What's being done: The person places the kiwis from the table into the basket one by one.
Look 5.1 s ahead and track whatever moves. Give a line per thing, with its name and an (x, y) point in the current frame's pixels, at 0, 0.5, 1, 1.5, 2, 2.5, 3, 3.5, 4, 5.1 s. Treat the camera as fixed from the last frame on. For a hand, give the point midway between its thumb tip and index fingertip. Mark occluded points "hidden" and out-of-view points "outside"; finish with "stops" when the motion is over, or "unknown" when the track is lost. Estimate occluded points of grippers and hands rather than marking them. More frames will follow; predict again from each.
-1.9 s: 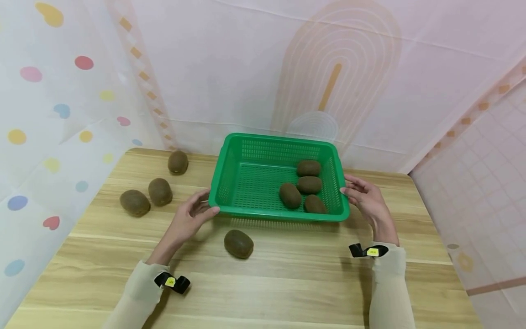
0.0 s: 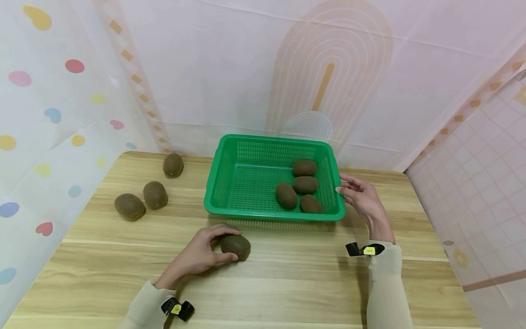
brown kiwi: (236, 247) (236, 245) (237, 239) (238, 235) (239, 223) (239, 209) (236, 197) (237, 193) (241, 192) (241, 192)
left hand: (228, 245) (229, 244) (228, 238) (229, 234) (229, 224) (229, 209) (227, 197) (229, 194) (225, 189) (189, 179)

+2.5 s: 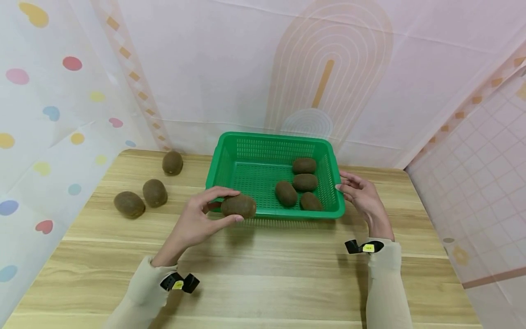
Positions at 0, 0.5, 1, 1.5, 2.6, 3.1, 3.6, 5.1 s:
brown kiwi: (238, 207) (236, 195) (236, 191) (241, 189) stops
left hand: (228, 207) (226, 195) (229, 192) (224, 187) (188, 177) (164, 175) (136, 178) (120, 194)

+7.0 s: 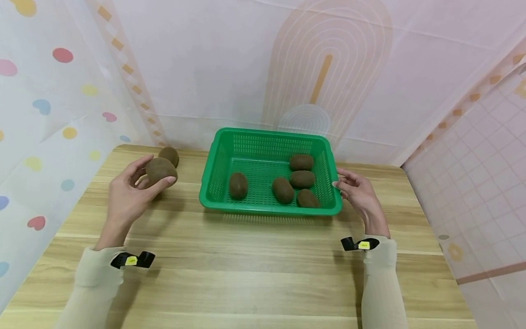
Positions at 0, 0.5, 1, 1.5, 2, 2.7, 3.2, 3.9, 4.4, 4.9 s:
brown kiwi: (161, 172) (178, 169) (196, 170) (210, 171) (230, 197) stops
left hand: (152, 168) (169, 165) (187, 167) (202, 169) (207, 171) (192, 166) (173, 162) (154, 169) (146, 178) (144, 183)

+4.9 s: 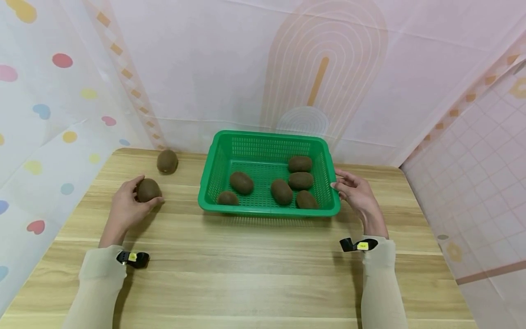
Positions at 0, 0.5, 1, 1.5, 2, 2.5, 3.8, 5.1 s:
brown kiwi: (148, 191) (154, 189) (161, 186) (169, 183) (177, 177) (186, 173) (218, 175) (229, 186)
left hand: (143, 186) (147, 184) (155, 181) (163, 179) (171, 174) (178, 170) (204, 165) unknown

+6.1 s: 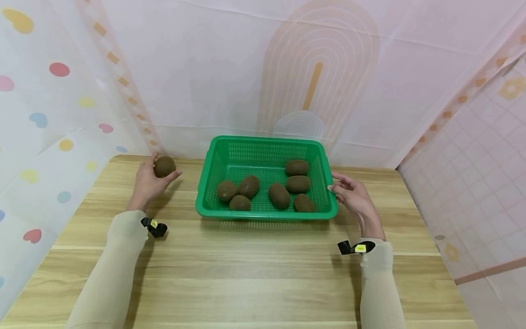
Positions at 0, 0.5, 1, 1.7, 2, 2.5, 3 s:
brown kiwi: (164, 167) (164, 167) (168, 168) (174, 163) (180, 158) (188, 152) (200, 150)
left hand: (158, 161) (154, 166) (157, 167) (165, 162) (171, 158) (179, 152) (190, 150)

